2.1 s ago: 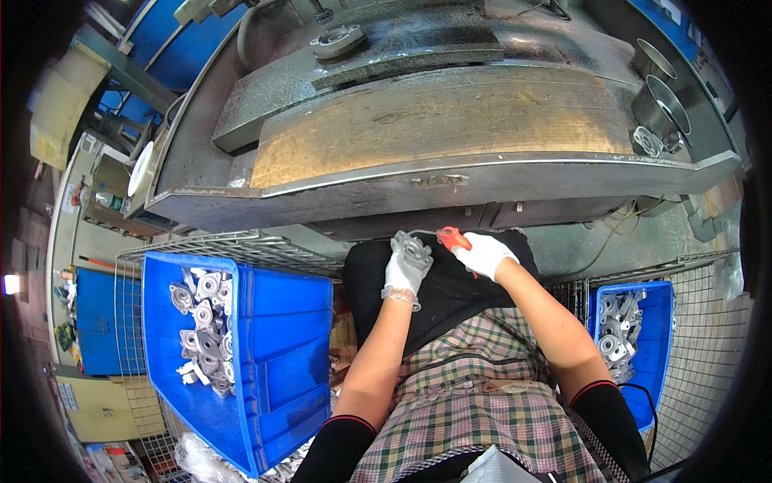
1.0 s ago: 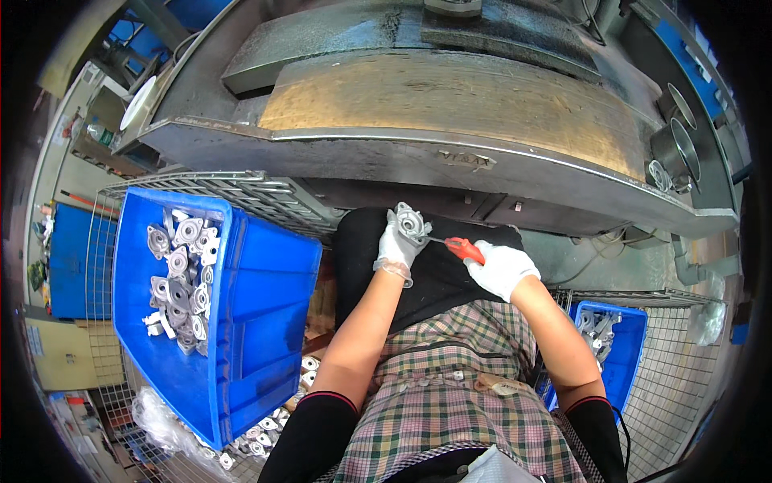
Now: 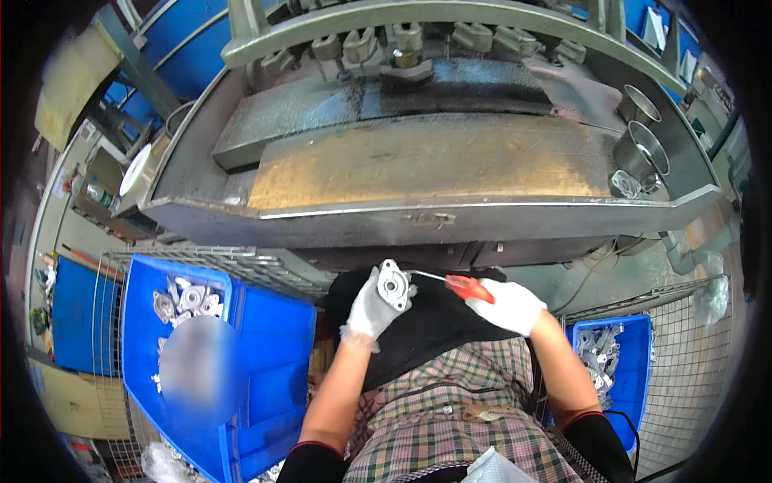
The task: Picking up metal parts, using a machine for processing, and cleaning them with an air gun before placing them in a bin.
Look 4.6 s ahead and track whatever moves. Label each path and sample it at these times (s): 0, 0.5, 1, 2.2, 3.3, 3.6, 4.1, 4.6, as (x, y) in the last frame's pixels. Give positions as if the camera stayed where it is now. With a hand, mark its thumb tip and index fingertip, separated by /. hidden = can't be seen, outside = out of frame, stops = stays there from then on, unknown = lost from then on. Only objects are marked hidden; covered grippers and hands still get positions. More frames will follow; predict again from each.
red air gun: (466, 287) (695, 249) (673, 266) stops
cast metal flange part: (392, 285) (381, 130) (388, 96) (399, 147) (396, 154) (400, 155) stops
dark-handled brush: (651, 163) (651, 163) (651, 163) (664, 159) (664, 161) (566, 57) (521, 32) (484, 26)
left hand: (374, 269)/(397, 265) (412, 147)/(385, 106) (415, 109)/(387, 79) (420, 156)/(398, 126) (419, 167)/(392, 137) (422, 164)/(392, 135) stops
right hand: (470, 304)/(481, 298) (678, 258)/(676, 257) (676, 230)/(687, 217) (677, 158)/(675, 153) (687, 172)/(684, 165) (591, 62)/(583, 58) (560, 38)/(552, 37) (516, 30)/(513, 26)

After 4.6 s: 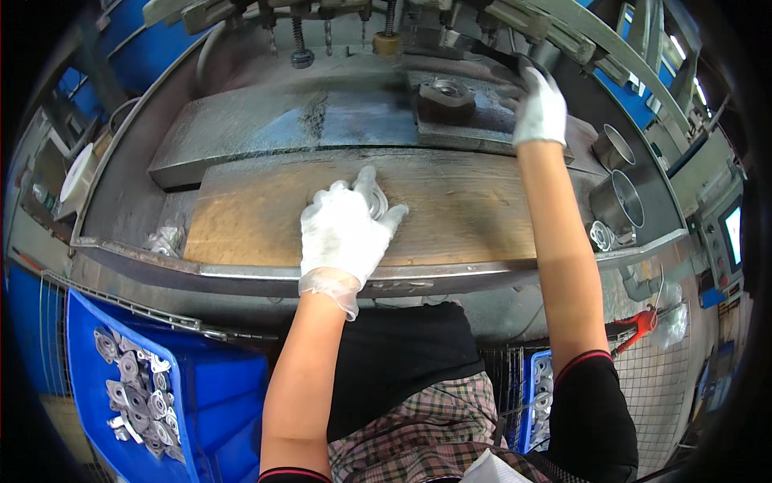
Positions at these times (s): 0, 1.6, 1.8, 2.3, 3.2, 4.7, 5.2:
red air gun: (642, 322) (642, 322) (642, 322) (642, 322) (642, 322) (410, 369) (398, 364)
cast metal flange part: (373, 198) (371, 206) (376, 200) (368, 195) (385, 190) (364, 326) (362, 325)
dark-handled brush: (485, 51) (317, 107) (318, 95) (583, 156) (627, 210) hidden hidden
left hand: (397, 213)/(365, 175) (397, 216)/(372, 196) (395, 212)/(371, 200) (393, 207)/(371, 170) (407, 208)/(379, 164) (343, 313)/(363, 309) (342, 312)/(363, 308)
right hand: (525, 64)/(518, 57) (339, 102)/(353, 107) (316, 92)/(329, 92) (602, 176)/(603, 161) (676, 263)/(677, 247) (420, 364)/(430, 352) (408, 361)/(420, 349)

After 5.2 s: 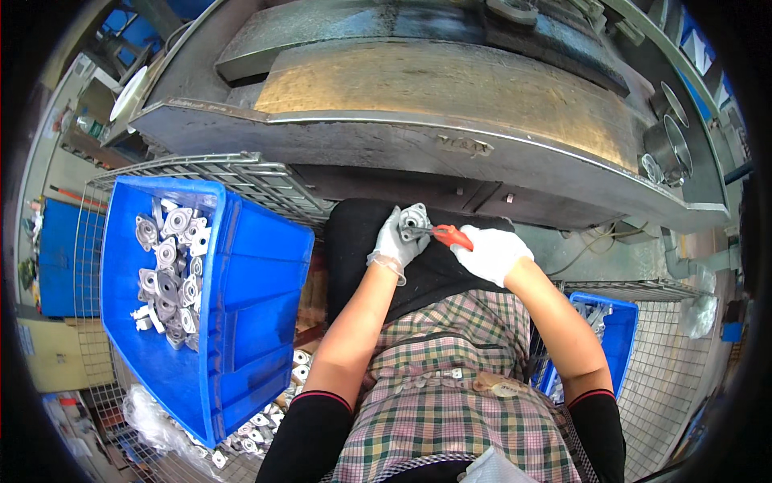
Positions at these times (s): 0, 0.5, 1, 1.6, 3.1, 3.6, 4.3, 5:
red air gun: (450, 235) (463, 239) (461, 240) (450, 235) (470, 221) (470, 221) (459, 215) (459, 244)
right hand: (457, 249)/(469, 242) (470, 252)/(482, 248) (469, 254)/(480, 249) (457, 249)/(469, 244) (472, 233)/(482, 231) (473, 235)/(482, 233) (461, 227)/(472, 227) (461, 258)/(471, 254)

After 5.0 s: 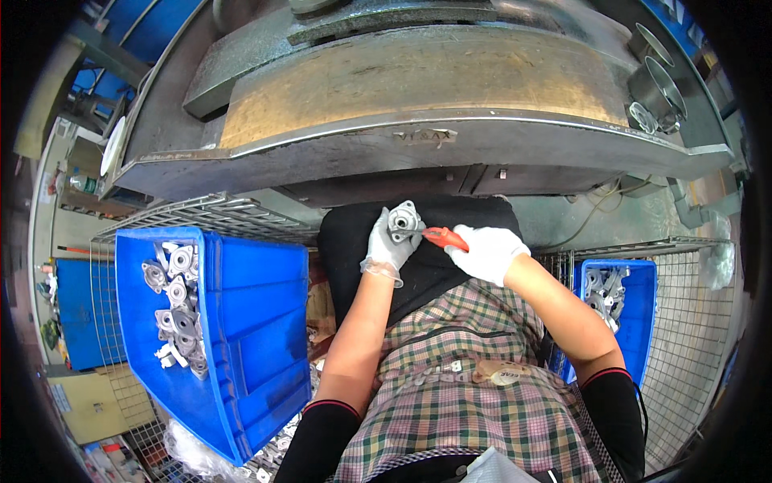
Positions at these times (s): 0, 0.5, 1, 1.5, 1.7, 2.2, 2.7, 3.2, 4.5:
red air gun: (444, 238) (584, 212) (700, 234) stops
cast metal flange part: (404, 221) (410, 222) (461, 231) (516, 266) (552, 283) hidden hidden hidden hidden
cast metal flange part: (315, 4) (315, 4) (315, 4) (315, 4) (315, 4) (315, 4) (315, 4) outside (474, 71)
left hand: (381, 209)/(404, 204) (386, 204)/(420, 204) (435, 199)/(474, 220) (515, 226)/(515, 256) (527, 240)/(523, 261) (491, 189)/(483, 171) (201, 227)/(205, 199) (263, 369)/(262, 346) (210, 325)/(205, 311)
right hand: (453, 250)/(465, 243) (575, 232)/(577, 205) (700, 226)/(704, 236) (536, 266)/(535, 244) (566, 284)/(565, 266) (644, 260)/(645, 250) (463, 64)/(454, 54) outside (516, 76)/(506, 65)

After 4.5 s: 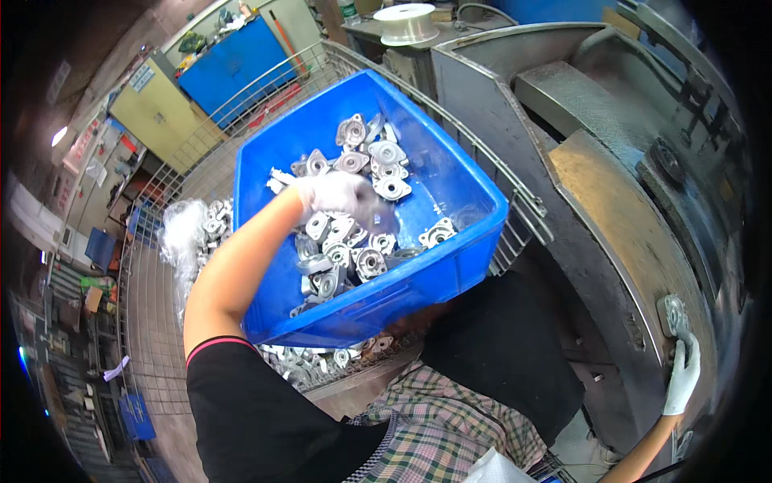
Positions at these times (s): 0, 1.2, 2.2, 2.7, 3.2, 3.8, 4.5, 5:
red air gun: hidden hidden hidden hidden hidden hidden (577, 413) (566, 384)
cast metal flange part: (674, 318) (670, 314) (670, 314) (666, 304) (670, 347) (563, 354) (543, 324) (543, 325)
cast metal flange part: (369, 210) (667, 155) (671, 161) stops
left hand: (370, 228)/(372, 212) (651, 147)/(659, 144) (666, 256)/(666, 231) (644, 294)/(659, 259) (661, 345)/(672, 311) (572, 325)/(572, 336) (545, 310)/(544, 317) (548, 308)/(543, 317)
right hand: (681, 345)/(685, 333) (688, 346)/(685, 336) (686, 340)/(684, 329) (672, 326)/(672, 320) (646, 367)/(651, 363) unknown

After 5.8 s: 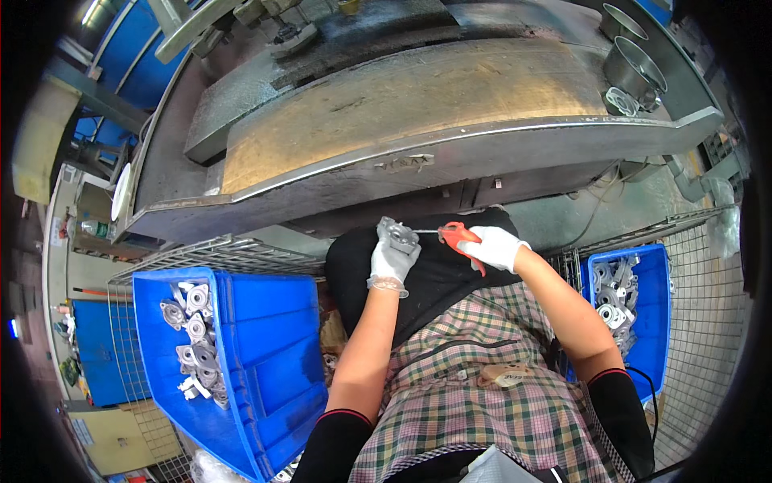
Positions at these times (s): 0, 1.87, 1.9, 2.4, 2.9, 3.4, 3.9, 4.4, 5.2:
red air gun: (457, 235) (430, 223) (430, 223) (435, 221) (450, 241) (454, 236) (459, 230) (683, 173) (700, 207)
cast metal flange part: (398, 235) (397, 235) (397, 235) (397, 234) (396, 233) (396, 234) (393, 235) (360, 109) (375, 95)
left hand: (377, 225)/(394, 223) (378, 227)/(394, 218) (378, 227)/(394, 218) (375, 226)/(394, 220) (382, 232)/(387, 218) (378, 230)/(393, 216) (370, 227)/(390, 220) (374, 128)/(349, 86) (392, 103)/(371, 81)
right hand: (460, 246)/(470, 251) (433, 234)/(445, 237) (433, 234)/(445, 236) (438, 233)/(450, 235) (456, 253)/(469, 248) unknown

